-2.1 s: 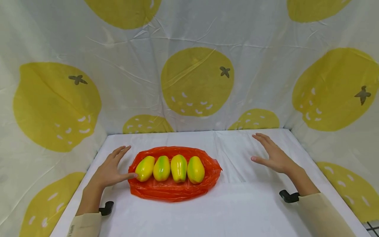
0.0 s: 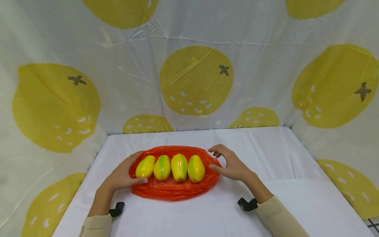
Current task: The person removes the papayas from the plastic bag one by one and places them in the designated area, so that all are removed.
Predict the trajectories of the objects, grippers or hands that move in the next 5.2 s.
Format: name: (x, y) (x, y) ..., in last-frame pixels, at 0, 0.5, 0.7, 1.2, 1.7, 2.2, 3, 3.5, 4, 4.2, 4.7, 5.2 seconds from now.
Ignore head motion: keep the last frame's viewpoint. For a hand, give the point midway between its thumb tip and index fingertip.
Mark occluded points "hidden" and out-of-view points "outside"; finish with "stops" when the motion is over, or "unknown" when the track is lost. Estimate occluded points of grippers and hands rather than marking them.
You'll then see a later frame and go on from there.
yellow papaya: (196, 169) (196, 169) (196, 169) (196, 169) (196, 168) (197, 167) (199, 164) (204, 163) (208, 161) (210, 160) (215, 158) (219, 158)
right hand: (205, 160) (197, 165) (195, 166) (193, 167) (190, 167) (191, 167) (192, 163) (197, 162) (201, 160) (203, 159) (209, 157) (213, 156)

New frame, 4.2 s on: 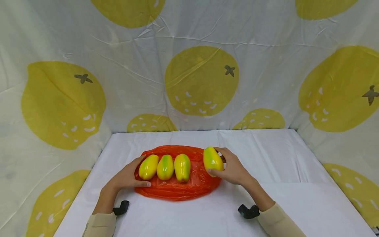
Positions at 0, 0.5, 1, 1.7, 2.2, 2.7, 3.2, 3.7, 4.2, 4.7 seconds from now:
yellow papaya: (213, 161) (219, 160) (223, 159) (229, 160) (233, 161) (235, 165) (234, 168) (234, 169) (235, 170) (238, 169)
right hand: (207, 160) (213, 158) (217, 158) (223, 157) (227, 160) (229, 162) (229, 167) stops

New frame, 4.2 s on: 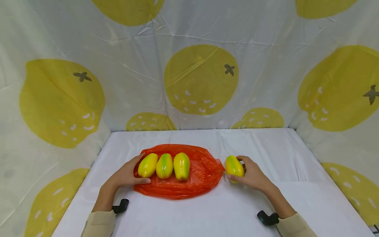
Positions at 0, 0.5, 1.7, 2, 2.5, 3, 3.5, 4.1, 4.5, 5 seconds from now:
right hand: (229, 167) (230, 166) (229, 157) (226, 156) (220, 154) (213, 154) (206, 156) (197, 159) (193, 160) (187, 161)

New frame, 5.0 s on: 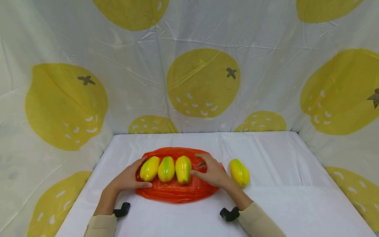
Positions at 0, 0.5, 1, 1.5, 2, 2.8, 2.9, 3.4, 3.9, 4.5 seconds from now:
yellow papaya: (184, 170) (184, 170) (184, 170) (184, 169) (184, 169) (194, 167) (196, 166) (204, 164) (214, 161) (224, 160)
right hand: (189, 164) (184, 165) (181, 166) (180, 168) (181, 167) (190, 165) (192, 165) (202, 163) (211, 160) (223, 159)

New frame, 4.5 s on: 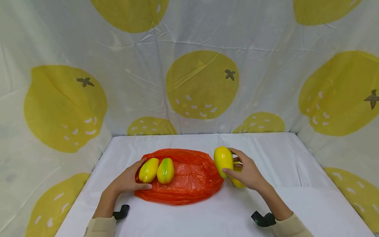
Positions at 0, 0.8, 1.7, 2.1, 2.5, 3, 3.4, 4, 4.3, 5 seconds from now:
yellow papaya: (223, 161) (239, 160) (254, 161) (254, 163) (254, 166) (253, 169) (251, 170) (251, 170) (252, 170) (254, 171)
right hand: (222, 160) (237, 158) (252, 159) (252, 161) (252, 164) (251, 165) (249, 166) (249, 166) (249, 166) (252, 163)

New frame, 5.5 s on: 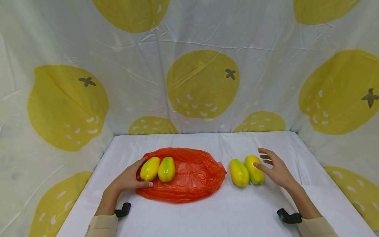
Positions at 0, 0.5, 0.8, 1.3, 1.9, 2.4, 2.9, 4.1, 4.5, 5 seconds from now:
right hand: (253, 157) (247, 152) (240, 151) (224, 152) (208, 153) (195, 155) (182, 160) (163, 168) stops

